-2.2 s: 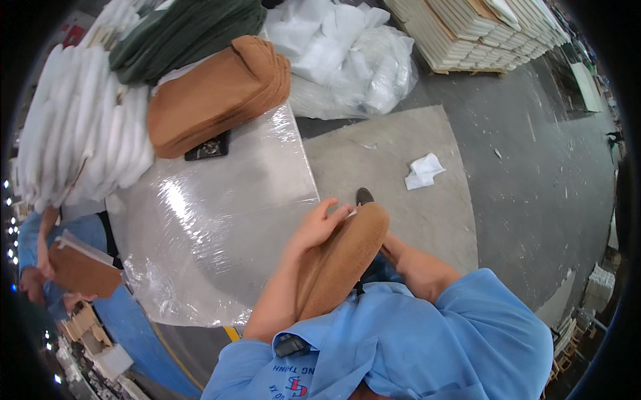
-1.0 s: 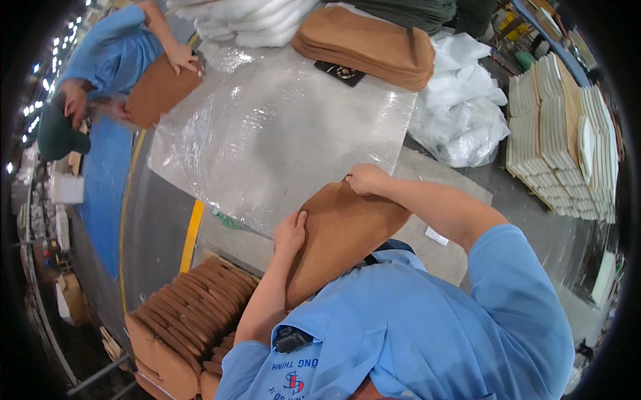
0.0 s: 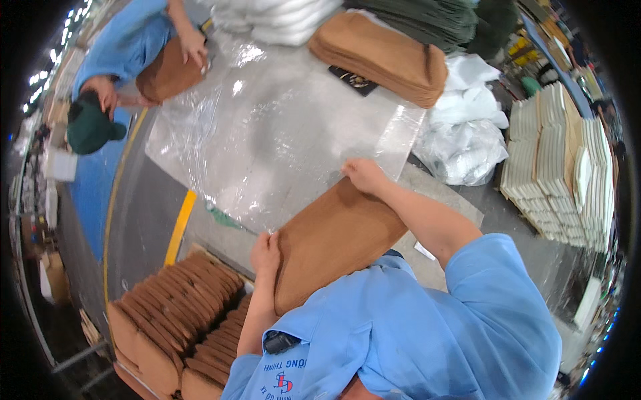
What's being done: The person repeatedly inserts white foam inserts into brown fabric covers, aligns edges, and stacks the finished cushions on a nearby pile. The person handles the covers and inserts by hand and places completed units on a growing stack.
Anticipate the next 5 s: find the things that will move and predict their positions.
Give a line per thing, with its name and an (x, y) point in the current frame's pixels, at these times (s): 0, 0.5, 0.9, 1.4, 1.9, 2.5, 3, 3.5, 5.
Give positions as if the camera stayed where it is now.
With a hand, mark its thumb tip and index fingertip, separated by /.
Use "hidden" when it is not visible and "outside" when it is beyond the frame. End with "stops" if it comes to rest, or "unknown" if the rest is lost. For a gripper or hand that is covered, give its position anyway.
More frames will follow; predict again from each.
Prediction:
brown fabric cushion with white foam insert: (333, 240) (335, 219) (390, 139) (334, 243) (340, 243) (334, 239) (344, 243) (346, 246) (327, 190)
left hand: (276, 231)/(271, 238) (273, 259)/(261, 242) (291, 234)/(305, 222) (302, 232)/(304, 228) (302, 212)/(298, 215) (269, 214)/(265, 209) (272, 280)/(275, 287) (268, 270)/(278, 282) (240, 108)/(269, 94)
right hand: (341, 167)/(347, 168) (417, 177)/(400, 168) (419, 190)/(426, 142) (360, 267)/(330, 264) (313, 208)/(314, 202) (314, 183)/(318, 172) (389, 195)/(398, 204) (385, 190)/(397, 204) (374, 207)/(375, 174)

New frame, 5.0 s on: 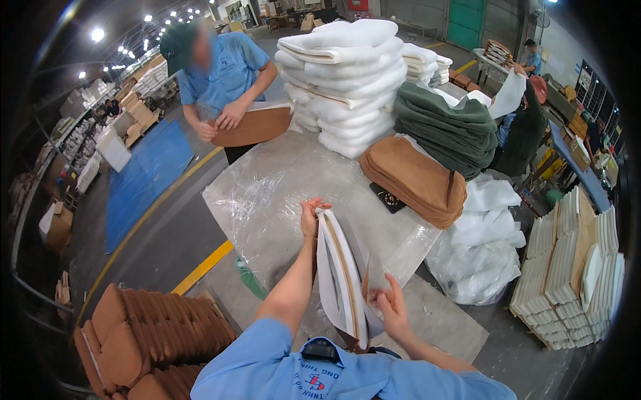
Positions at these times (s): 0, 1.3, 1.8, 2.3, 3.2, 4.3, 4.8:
brown fabric cushion with white foam insert: (344, 280) (353, 269) (362, 259) (348, 227) (355, 254) (369, 267) (366, 280)
left hand: (297, 197)/(321, 193) (341, 183)/(363, 190) (357, 232)/(370, 242) (344, 191)/(356, 218) (348, 244)/(358, 244) (305, 207)/(310, 215) (303, 322)/(293, 286)
right hand: (376, 300)/(385, 276) (346, 223)/(344, 223) (353, 222)/(352, 222) (350, 228)/(347, 232) (355, 231)/(351, 229) (434, 309)/(422, 301) (444, 253)/(429, 249)

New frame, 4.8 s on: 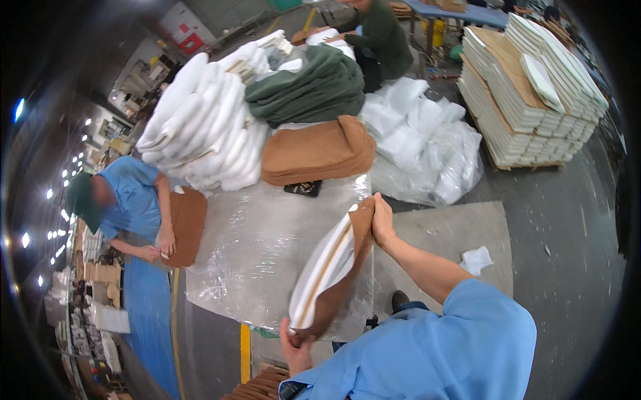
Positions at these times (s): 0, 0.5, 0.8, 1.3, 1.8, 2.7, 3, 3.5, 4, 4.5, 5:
brown fabric cushion with white foam insert: (330, 270) (344, 267) (350, 264) (359, 259) (355, 265) (342, 263) (329, 271) (322, 270) (329, 268) (332, 264) (333, 262)
left hand: (315, 338)/(285, 319) (330, 254)/(317, 235) (340, 200)/(339, 188) (347, 191)/(351, 193) (336, 202)/(342, 205) (285, 250)/(288, 243) (312, 295)/(288, 285) (313, 294)/(288, 281) (292, 306)/(271, 292) (258, 262)/(264, 256) (280, 201)/(286, 198)
right hand: (377, 193)/(363, 201) (333, 207)/(337, 197) (351, 202)/(355, 202) (350, 200)/(358, 202) (343, 221)/(353, 219) (331, 201)/(332, 200) (314, 198)/(320, 195) (337, 191)/(345, 189) (384, 226)/(395, 224) (385, 263)/(396, 257) (351, 322)/(367, 284)

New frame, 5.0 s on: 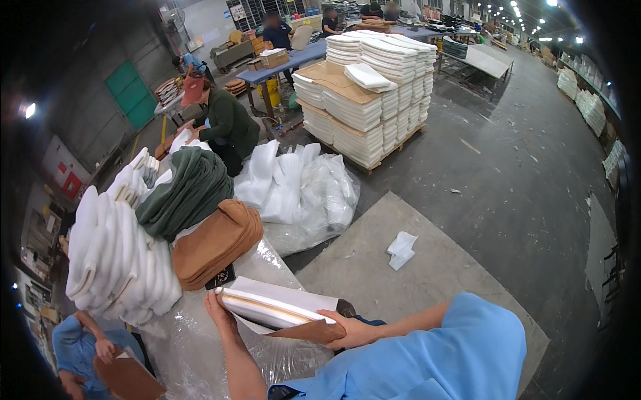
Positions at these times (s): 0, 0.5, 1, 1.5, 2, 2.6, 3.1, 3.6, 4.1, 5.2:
brown fabric cushion with white foam insert: (278, 312) (279, 312) (281, 310) (277, 319) (282, 312) (268, 327) (275, 331) (316, 339) (314, 333) (311, 340)
left hand: (207, 287)/(211, 284) (215, 284)/(213, 278) (221, 287)/(210, 281) (226, 295)/(211, 289) (236, 306)/(240, 298) (233, 377)/(242, 369) (246, 386)/(258, 376) (283, 363)/(272, 362) (284, 337)/(283, 343) (275, 352)/(278, 359)
right hand: (329, 347)/(318, 312) (329, 351)/(313, 317) (329, 357)/(311, 318) (300, 304)/(289, 306) (215, 283)/(220, 284) (266, 239)/(271, 256) (289, 264)/(288, 274) (305, 307)/(306, 295) (291, 299)/(291, 304) (293, 304)/(291, 305)

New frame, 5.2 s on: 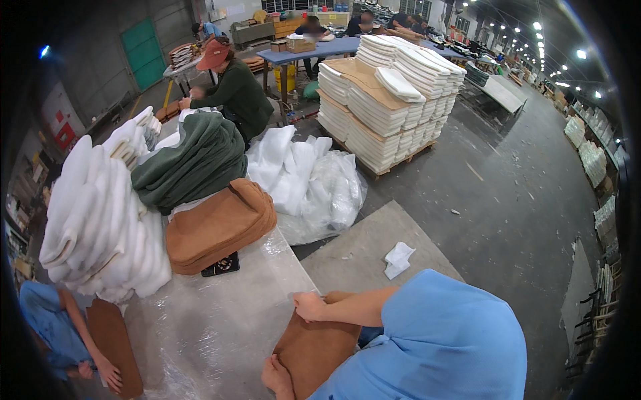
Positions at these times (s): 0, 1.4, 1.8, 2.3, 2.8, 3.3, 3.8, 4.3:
brown fabric cushion with white foam insert: (316, 345) (320, 354) (298, 344) (289, 344) (306, 347) (352, 346) outside hidden
left hand: (275, 355)/(275, 361) outside outside/(256, 393) outside/(243, 390) (265, 394)/(265, 387) (359, 397)/(342, 398) outside unknown
right hand: (301, 305)/(297, 306) (332, 286)/(327, 294) (326, 262)/(313, 284) (321, 265)/(310, 282) (335, 286)/(332, 288) (351, 280)/(341, 275) outside unknown

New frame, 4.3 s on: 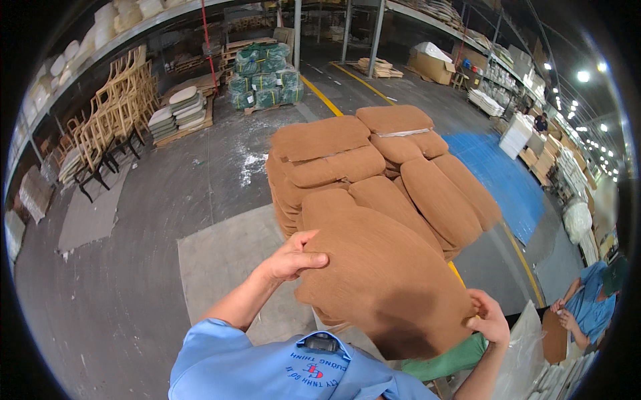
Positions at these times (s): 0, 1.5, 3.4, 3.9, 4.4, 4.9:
brown fabric cushion with white foam insert: (386, 280) (339, 163) hidden hidden hidden hidden
left hand: (327, 262)/(339, 240) (284, 136)/(282, 140) unknown
right hand: (465, 324)/(463, 292) (356, 175)/(360, 182) outside outside unknown

